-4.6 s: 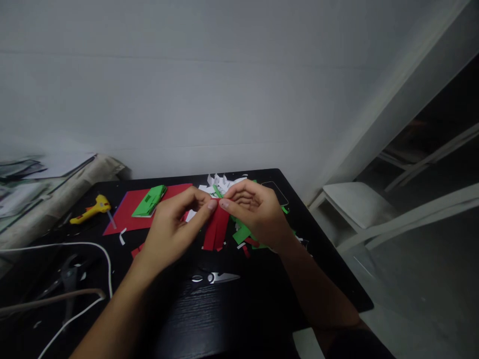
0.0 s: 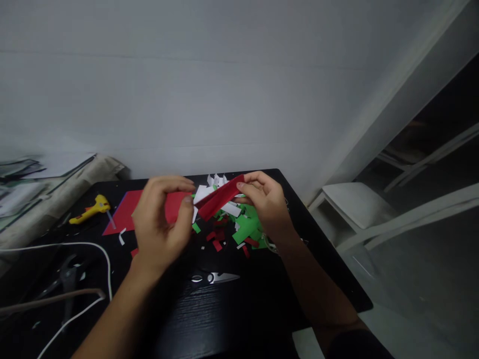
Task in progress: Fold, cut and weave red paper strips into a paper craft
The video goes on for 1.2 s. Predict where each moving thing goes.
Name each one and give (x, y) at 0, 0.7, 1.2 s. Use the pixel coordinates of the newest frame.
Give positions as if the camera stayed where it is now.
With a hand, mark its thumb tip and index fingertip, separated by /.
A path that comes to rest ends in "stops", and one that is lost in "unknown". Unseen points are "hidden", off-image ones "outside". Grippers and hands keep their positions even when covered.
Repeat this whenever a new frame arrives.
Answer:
folded red paper strip: (220, 197) (220, 179) (214, 184)
left hand: (190, 196)/(194, 192) (211, 198)/(211, 187) (210, 199)/(216, 199)

